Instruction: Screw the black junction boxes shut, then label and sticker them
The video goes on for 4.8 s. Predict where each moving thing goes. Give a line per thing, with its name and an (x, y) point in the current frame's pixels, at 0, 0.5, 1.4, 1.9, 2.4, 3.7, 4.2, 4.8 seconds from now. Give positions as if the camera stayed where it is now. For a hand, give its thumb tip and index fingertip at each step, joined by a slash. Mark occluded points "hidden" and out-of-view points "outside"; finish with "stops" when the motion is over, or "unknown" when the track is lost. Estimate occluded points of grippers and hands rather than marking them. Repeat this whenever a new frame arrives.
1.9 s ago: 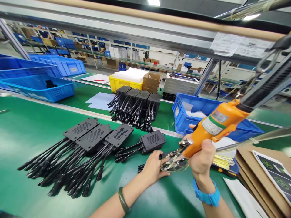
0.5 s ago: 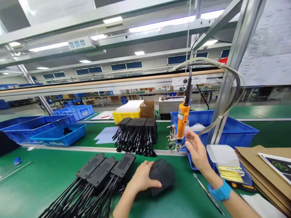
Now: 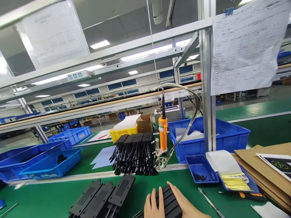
orange electric screwdriver: (163, 133) (168, 136) (192, 143) (191, 141) (191, 140) (167, 136) stops
stack of black junction boxes: (167, 203) (166, 197) (161, 152) (163, 149) (159, 150) (154, 152) stops
stack of black junction boxes: (122, 193) (122, 193) (122, 193) (122, 193) (122, 193) (117, 205) (112, 208) outside
left hand: (155, 206)/(160, 188) (160, 211)/(159, 185) (164, 143)/(162, 144) (176, 149)/(173, 145) (177, 155)/(176, 151) outside outside outside/(144, 204)
right hand: outside/(166, 183) (166, 144)/(166, 140) (190, 150)/(185, 148) (189, 151)/(186, 149) (188, 152)/(187, 150) (124, 182)/(122, 186) (118, 187)/(117, 196) outside/(168, 190)

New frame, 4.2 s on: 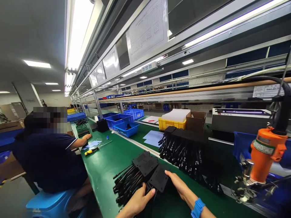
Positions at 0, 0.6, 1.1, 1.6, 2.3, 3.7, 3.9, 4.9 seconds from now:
orange electric screwdriver: (265, 154) (265, 154) (265, 154) (265, 154) (271, 157) outside hidden hidden
stack of black junction boxes: (159, 181) outside outside outside stops
left hand: (153, 188)/(153, 184) outside/(187, 202) outside/(198, 216) outside outside outside outside outside
right hand: (165, 168)/(162, 174) outside/(227, 217) outside outside (268, 157)/(248, 148) outside unknown

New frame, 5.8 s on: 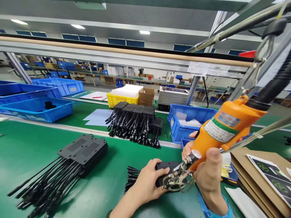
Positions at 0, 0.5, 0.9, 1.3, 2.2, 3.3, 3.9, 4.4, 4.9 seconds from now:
orange electric screwdriver: (219, 133) (233, 92) (196, 115) (195, 118) (180, 114) (194, 122) (219, 129) (223, 127) (220, 131)
black junction box with cables: (169, 172) (169, 172) (169, 172) (169, 172) (169, 172) (169, 172) (166, 168) (141, 160) (138, 159)
left hand: (168, 189)/(170, 173) (166, 192)/(169, 171) (167, 194)/(170, 170) (167, 194)/(170, 170) (167, 194)/(170, 170) (167, 189)/(166, 168) (161, 183)/(161, 163) (148, 167)/(149, 155) (163, 196)/(166, 173)
right hand: (214, 148)/(192, 142) (239, 101)/(204, 97) (196, 119)/(182, 117) (195, 125)/(181, 120) (180, 118)/(168, 120) (191, 131)/(175, 127) (217, 141)/(190, 129) (225, 134)/(204, 127) (219, 141)/(202, 134)

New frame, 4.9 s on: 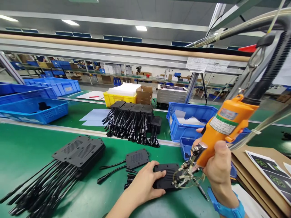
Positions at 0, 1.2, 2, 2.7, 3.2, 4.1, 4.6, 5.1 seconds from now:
orange electric screwdriver: (220, 130) (207, 118) (226, 101) (190, 120) (241, 105) (214, 141) (226, 93) (176, 117)
right hand: (220, 140)/(201, 133) (207, 123)/(192, 119) (221, 113)/(196, 110) (189, 128)/(176, 124) (245, 118)/(207, 108) (181, 153)/(184, 155) (233, 107)/(194, 100) (175, 124)/(165, 122)

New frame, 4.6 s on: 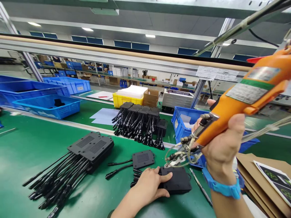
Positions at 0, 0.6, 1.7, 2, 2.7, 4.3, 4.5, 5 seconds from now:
orange electric screwdriver: (238, 100) (188, 120) (206, 129) (202, 135) hidden (218, 123) (212, 127) (218, 134)
black junction box with cables: (176, 179) (176, 179) (176, 179) (176, 179) (145, 156) stops
right hand: (245, 112)/(207, 105) (187, 125)/(175, 124) (203, 142)/(185, 137) (198, 148)/(183, 138) unknown

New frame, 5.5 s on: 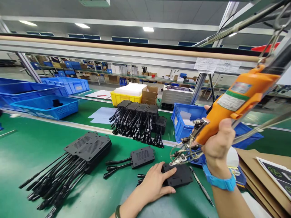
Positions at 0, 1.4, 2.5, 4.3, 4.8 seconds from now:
orange electric screwdriver: (227, 107) (235, 125) (235, 114) hidden (205, 135)
left hand: (175, 196)/(175, 169) (174, 192)/(177, 170) (174, 192)/(176, 172) (173, 189)/(175, 173) unknown
right hand: (223, 118)/(203, 114) (232, 139)/(207, 137) (231, 127)/(206, 126) unknown

